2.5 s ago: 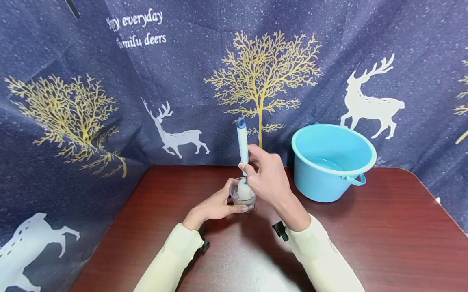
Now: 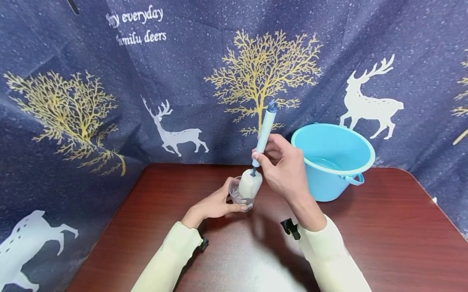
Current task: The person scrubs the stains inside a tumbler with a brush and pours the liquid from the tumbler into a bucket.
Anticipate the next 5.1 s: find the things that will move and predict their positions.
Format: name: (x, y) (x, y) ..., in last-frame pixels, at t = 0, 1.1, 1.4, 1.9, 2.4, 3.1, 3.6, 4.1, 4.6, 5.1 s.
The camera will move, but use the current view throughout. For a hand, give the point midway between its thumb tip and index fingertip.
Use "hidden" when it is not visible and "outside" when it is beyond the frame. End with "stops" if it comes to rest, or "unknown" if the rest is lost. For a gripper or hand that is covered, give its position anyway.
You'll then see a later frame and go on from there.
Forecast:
sponge brush with white and blue handle: (259, 154) (268, 171) (269, 177) (271, 188) (271, 197) (272, 204) (272, 207) stops
right hand: (254, 149) (263, 165) (264, 167) (268, 179) (268, 185) (269, 190) (268, 194) (267, 200) stops

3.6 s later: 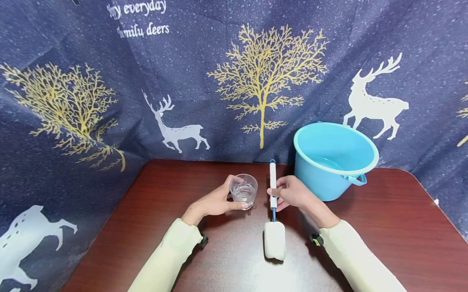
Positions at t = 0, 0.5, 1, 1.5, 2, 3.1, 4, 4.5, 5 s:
right hand: (269, 193) (268, 199) (268, 199) (268, 199) (269, 200) (270, 199) (276, 183) (291, 170) (315, 157)

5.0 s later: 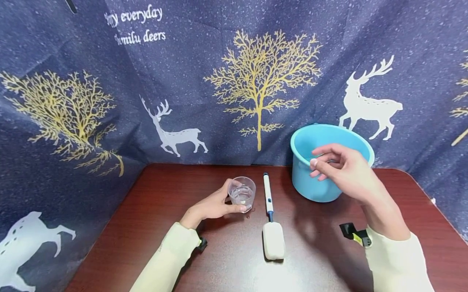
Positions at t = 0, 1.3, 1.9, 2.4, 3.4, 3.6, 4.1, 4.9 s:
right hand: (312, 158) (372, 144) (377, 147) (375, 148) (370, 146) stops

